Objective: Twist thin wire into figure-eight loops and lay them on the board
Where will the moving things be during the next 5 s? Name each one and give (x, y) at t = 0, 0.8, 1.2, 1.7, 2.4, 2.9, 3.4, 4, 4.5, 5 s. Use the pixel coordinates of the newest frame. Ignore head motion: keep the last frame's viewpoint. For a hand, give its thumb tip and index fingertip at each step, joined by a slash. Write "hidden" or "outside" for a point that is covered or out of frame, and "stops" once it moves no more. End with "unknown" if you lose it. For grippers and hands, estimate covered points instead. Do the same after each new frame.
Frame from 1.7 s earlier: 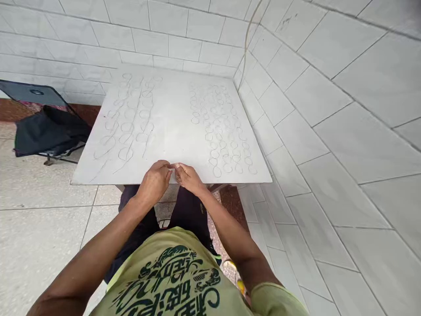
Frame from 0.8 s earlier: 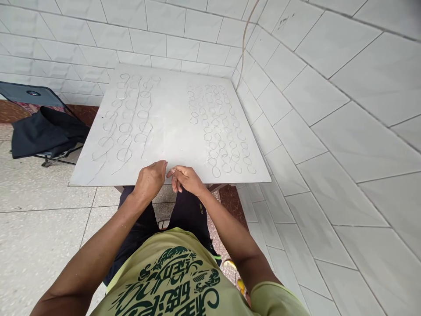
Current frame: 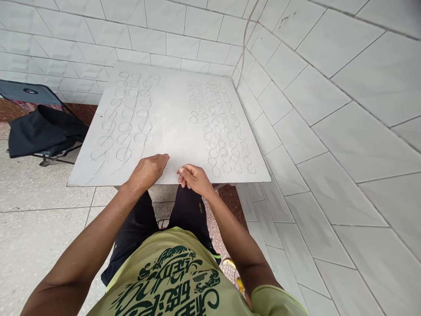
thin wire figure-eight loop: (175, 168) (183, 166) (201, 134) (196, 128) (193, 131) stops
thin looped wire: (147, 132) (147, 132) (147, 132) (147, 132) (147, 132) (151, 136) (155, 141) (162, 134) (162, 136) (162, 146)
left hand: (167, 161)/(167, 164) (176, 155)/(174, 161) (173, 160)/(173, 159) (173, 163)/(174, 163) (173, 166)/(176, 165) (173, 167)/(177, 167) (173, 167)/(176, 168) (173, 167)/(176, 169) (172, 167)/(175, 166) (154, 144)/(159, 151)
right hand: (180, 168)/(179, 176) (182, 168)/(186, 180) (197, 134)/(200, 143) (196, 131)/(198, 134) (172, 137)/(170, 139) unknown

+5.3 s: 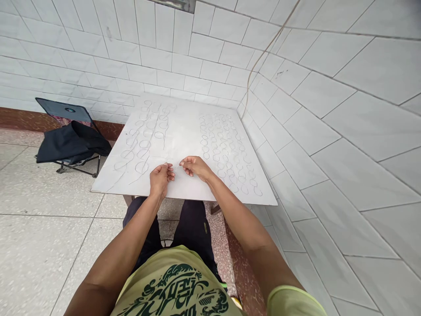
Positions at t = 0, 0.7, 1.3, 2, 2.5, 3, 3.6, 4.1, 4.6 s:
thin looped wire: (177, 165) (176, 165) (182, 173) (180, 177) (178, 176) (179, 180) stops
left hand: (169, 162)/(172, 167) (166, 160)/(165, 161) (182, 170)/(180, 175) (177, 173)/(177, 176) (176, 174)/(178, 171) (177, 174)/(179, 177) (174, 176)/(176, 177) (174, 175)/(177, 177) (179, 181)/(178, 182)
right hand: (180, 166)/(181, 166) (186, 166)/(186, 168) (185, 169)/(185, 171) (185, 171)/(183, 174) (179, 179)/(177, 184) (181, 178)/(179, 184) (180, 181)/(178, 182) (185, 177)/(179, 175) (184, 179)/(179, 180)

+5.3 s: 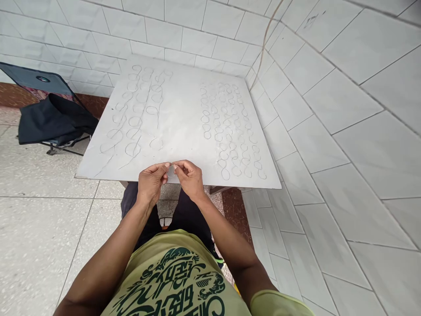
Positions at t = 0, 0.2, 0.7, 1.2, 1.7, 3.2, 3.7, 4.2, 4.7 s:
thin looped wire: (172, 169) (171, 170) (174, 179) (177, 191) (178, 205) (168, 199) (167, 199) (166, 195) (166, 193)
left hand: (172, 165)/(170, 166) (172, 167)/(170, 168) (178, 174)/(174, 176) (182, 185)/(176, 188) (184, 196)/(181, 197) (176, 192)/(171, 194) (175, 195)/(171, 196) (174, 192)/(170, 192) (171, 187)/(168, 189)
right hand: (175, 166)/(172, 167) (174, 168)/(171, 168) (177, 166)/(173, 167) (174, 170)/(174, 172) (172, 170)/(178, 170) (176, 172)/(171, 158) (168, 181)/(177, 182) (175, 173)/(180, 178) (169, 172)/(176, 178)

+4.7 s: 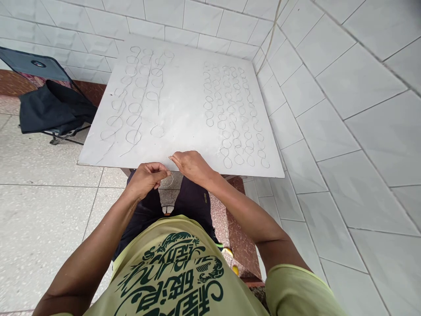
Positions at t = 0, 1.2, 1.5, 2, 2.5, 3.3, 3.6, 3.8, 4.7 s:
thin looped wire: (166, 179) (163, 179) (170, 163) (168, 160) (162, 176) (166, 180) (168, 178) (171, 170) (166, 172)
left hand: (172, 174)/(168, 176) (168, 173)/(165, 175) (168, 171)/(167, 175) (165, 168)/(167, 172) (167, 170)/(163, 172) (172, 175)/(168, 177) (175, 173)/(170, 175) (174, 167)/(174, 166) (172, 166)/(169, 169)
right hand: (170, 159)/(177, 166) (177, 157)/(176, 159) (174, 157)/(175, 164) (171, 155)/(169, 151) (178, 152)/(171, 149) (176, 170)/(174, 172) (177, 169)/(176, 170) (179, 160)/(178, 161) (173, 159)/(169, 151)

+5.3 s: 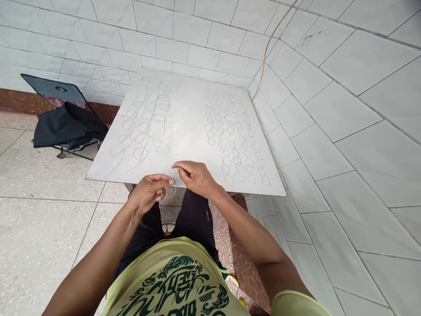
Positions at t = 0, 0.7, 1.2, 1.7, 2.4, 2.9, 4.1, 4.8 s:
thin looped wire: (170, 187) (174, 172) (207, 153) (213, 148) (214, 155) stops
thin looped wire: (162, 149) (162, 149) (162, 149) (162, 149) (162, 149) (162, 149) (173, 177) (175, 185)
left hand: (176, 182)/(173, 183) (170, 175)/(169, 186) (178, 179)/(174, 176) (178, 187)/(176, 188) (177, 199)/(175, 202) (176, 206)/(174, 210) (172, 192)/(172, 195) (175, 190)/(174, 185)
right hand: (181, 169)/(171, 170) (183, 163)/(177, 161) (212, 147)/(206, 149) (218, 138)/(213, 142) (207, 165)/(214, 152) (195, 164)/(207, 152) (176, 193)/(172, 182) (185, 185)/(184, 186)

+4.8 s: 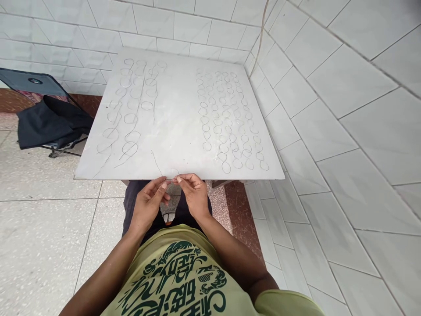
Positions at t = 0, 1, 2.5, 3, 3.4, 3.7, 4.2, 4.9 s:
thin looped wire: (168, 178) (167, 185) (168, 201) (164, 205) (165, 206) (169, 195) stops
left hand: (167, 184)/(168, 179) (166, 184)/(165, 182) (170, 194)/(167, 197) (168, 198)/(165, 201) (168, 201)/(167, 205) (169, 193)/(167, 199) (171, 200)/(168, 203) (172, 192)/(170, 196)
right hand: (178, 178)/(178, 179) (173, 182)/(168, 182) (185, 172)/(181, 181) (184, 175)/(184, 187) (183, 176)/(183, 188) (179, 177)/(175, 182) (178, 181)/(171, 174) (176, 176)/(177, 186)

